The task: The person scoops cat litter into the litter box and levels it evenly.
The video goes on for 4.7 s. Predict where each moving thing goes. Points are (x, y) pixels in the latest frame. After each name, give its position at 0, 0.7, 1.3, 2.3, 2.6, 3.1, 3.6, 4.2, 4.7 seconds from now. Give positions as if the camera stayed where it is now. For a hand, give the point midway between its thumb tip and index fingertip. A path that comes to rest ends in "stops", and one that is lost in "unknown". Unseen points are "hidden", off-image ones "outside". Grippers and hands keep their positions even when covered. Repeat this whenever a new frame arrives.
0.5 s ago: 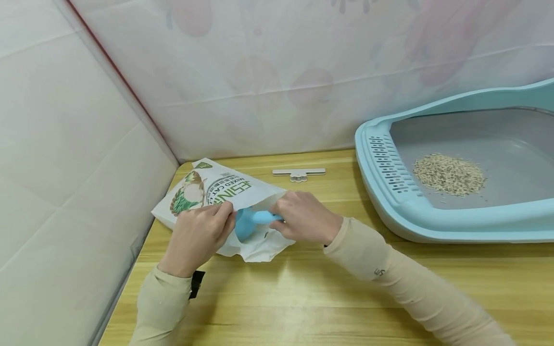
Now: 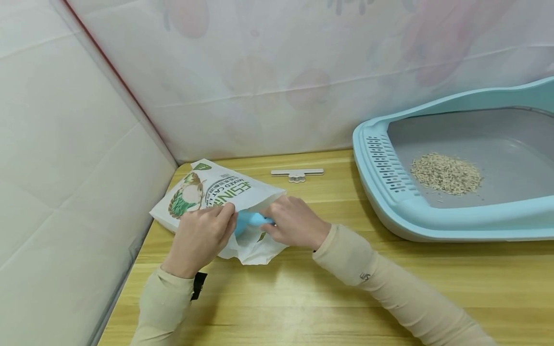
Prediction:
blue plastic litter scoop: (246, 221) (244, 220) (244, 221) (243, 220) (243, 220) (244, 219) (251, 219) (253, 217) (256, 214)
right hand: (278, 229) (285, 230) (283, 230) (272, 230) (274, 224) (277, 222) (292, 224) (298, 223) (304, 219)

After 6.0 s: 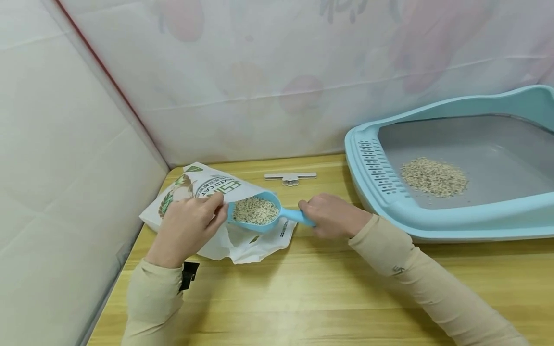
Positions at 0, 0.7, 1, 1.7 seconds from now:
blue plastic litter scoop: (266, 211) (268, 209) (271, 209) (278, 204)
right hand: (319, 220) (325, 217) (328, 216) (337, 211)

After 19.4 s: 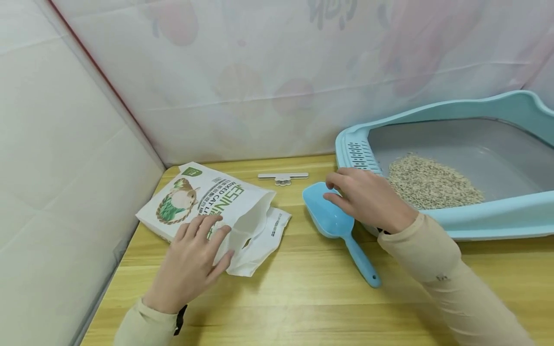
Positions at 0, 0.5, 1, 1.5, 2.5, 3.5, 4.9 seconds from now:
white cat litter bag: (213, 210) (212, 209) (211, 211) (205, 210) (204, 211) (202, 210) (192, 205)
left hand: (236, 241) (258, 256) (257, 262) (231, 241) (242, 262) (241, 257) (213, 249)
right hand: (336, 196) (327, 194) (316, 197) (288, 215) (269, 228) (268, 228) (251, 200)

